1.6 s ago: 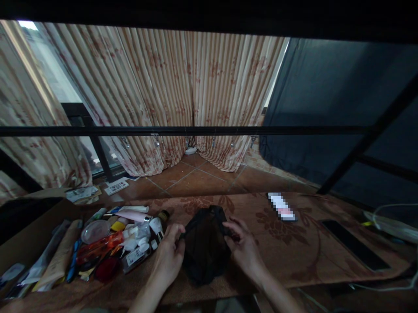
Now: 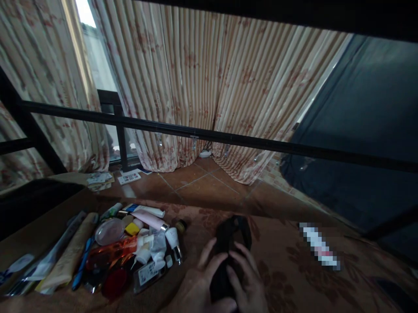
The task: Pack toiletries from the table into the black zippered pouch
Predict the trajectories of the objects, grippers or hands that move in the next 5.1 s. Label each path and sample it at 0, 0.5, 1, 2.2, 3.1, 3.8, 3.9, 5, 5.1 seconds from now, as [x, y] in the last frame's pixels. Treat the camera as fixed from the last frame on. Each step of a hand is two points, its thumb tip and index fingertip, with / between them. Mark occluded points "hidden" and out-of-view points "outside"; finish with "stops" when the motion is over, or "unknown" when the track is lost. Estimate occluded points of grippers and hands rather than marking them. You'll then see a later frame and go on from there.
black zippered pouch: [230, 256] [232, 251] [233, 246] [243, 233] [229, 243] [236, 247] [237, 250] [234, 254] [234, 254]

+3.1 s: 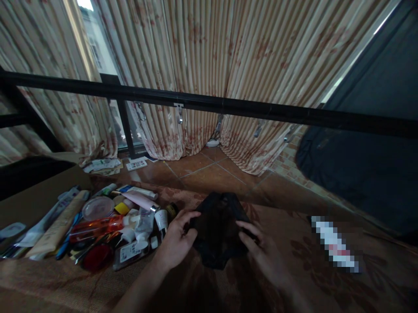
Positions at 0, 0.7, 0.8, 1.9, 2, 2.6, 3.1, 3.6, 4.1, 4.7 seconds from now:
black zippered pouch: [219, 230] [225, 235] [225, 238] [222, 242] stops
red pump bottle: [98, 229] [98, 229] [98, 229] [98, 229] [98, 229] [113, 222] [154, 228] [188, 231] [187, 223] [184, 221]
left hand: [192, 229]/[202, 216] [213, 236]/[217, 224] [212, 237]/[217, 224] [127, 220]/[138, 209] [122, 221]/[133, 211] [116, 219]/[123, 205] [150, 204]/[162, 204] [181, 224]/[188, 213] [186, 220]/[190, 210] [190, 232]/[191, 218]
right hand: [242, 233]/[235, 224] [233, 230]/[230, 231] [231, 230]/[230, 233] [239, 231]/[235, 230] [241, 231]/[236, 230] [249, 225]/[242, 226] [252, 221]/[244, 222] [249, 220]/[243, 223] [243, 222]/[240, 224] [242, 220]/[240, 225]

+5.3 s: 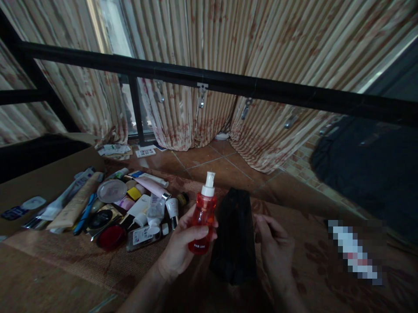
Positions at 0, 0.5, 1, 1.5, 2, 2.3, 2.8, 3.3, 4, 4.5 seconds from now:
left hand: [210, 229]/[212, 212] [202, 213]/[204, 210] [201, 211]/[201, 209] [211, 215]/[210, 214] [212, 216]/[210, 214] [212, 216]/[212, 213] [208, 211]/[209, 211] [201, 206]/[207, 211] [196, 205]/[205, 209] [195, 205]/[204, 205]
right hand: [258, 217]/[253, 220] [259, 217]/[254, 223] [257, 217]/[251, 222] [258, 216]/[252, 223] [258, 216]/[252, 223] [258, 216]/[252, 222] [257, 216]/[251, 221] [256, 217]/[250, 220] [255, 217]/[254, 229] [250, 220]/[261, 240]

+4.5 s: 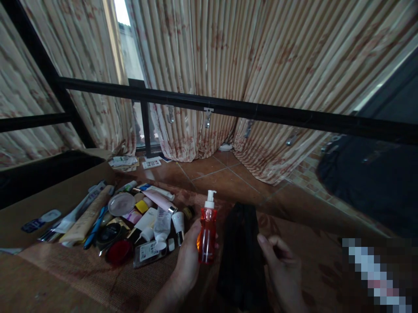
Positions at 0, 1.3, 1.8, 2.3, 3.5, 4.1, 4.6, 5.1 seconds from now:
left hand: [202, 220]/[210, 220] [207, 225]/[210, 228] [200, 219]/[210, 223] [202, 225]/[209, 224] [213, 230]/[210, 221] [212, 229]/[210, 220] [207, 226]/[208, 220] [199, 224]/[209, 221]

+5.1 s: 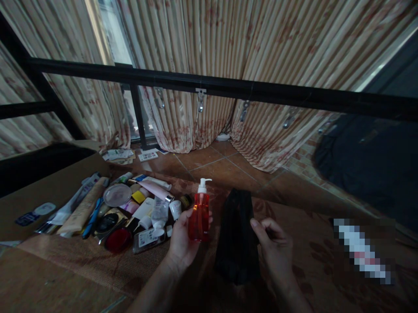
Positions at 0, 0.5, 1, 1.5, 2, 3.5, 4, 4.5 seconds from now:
red pump bottle: [200, 215] [198, 215] [199, 221] [189, 224] [197, 226] [199, 216] [203, 211] [201, 211]
left hand: [195, 211]/[205, 208] [193, 207]/[206, 208] [193, 204]/[214, 213] [185, 217]/[205, 206] [196, 217]/[209, 209] [195, 208]/[203, 207] [207, 214]/[199, 195] [210, 215]/[198, 194]

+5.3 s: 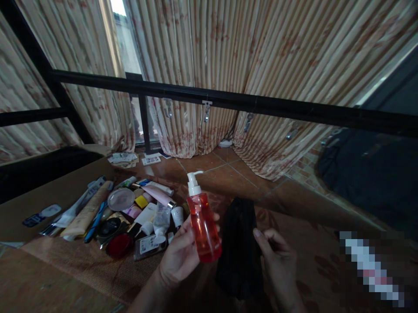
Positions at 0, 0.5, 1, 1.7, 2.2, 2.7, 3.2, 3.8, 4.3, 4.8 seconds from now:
red pump bottle: [204, 225] [208, 228] [211, 224] [218, 220] [231, 230] [235, 235] [239, 241] stops
left hand: [201, 226]/[208, 210] [202, 226]/[207, 211] [210, 224]/[214, 214] [220, 224]/[222, 211] [238, 245]/[228, 214] [248, 240]/[249, 223] [207, 214]/[208, 208] [167, 210]/[165, 200] [169, 210]/[177, 197] [168, 202]/[174, 198]
right hand: [254, 232]/[265, 252] [255, 234]/[266, 253] [256, 233]/[267, 253] [252, 231]/[261, 246] [261, 233]/[270, 243] [263, 233]/[272, 245] [271, 232]/[277, 250] [266, 229]/[270, 244] [261, 230]/[265, 241] [263, 229]/[266, 242]

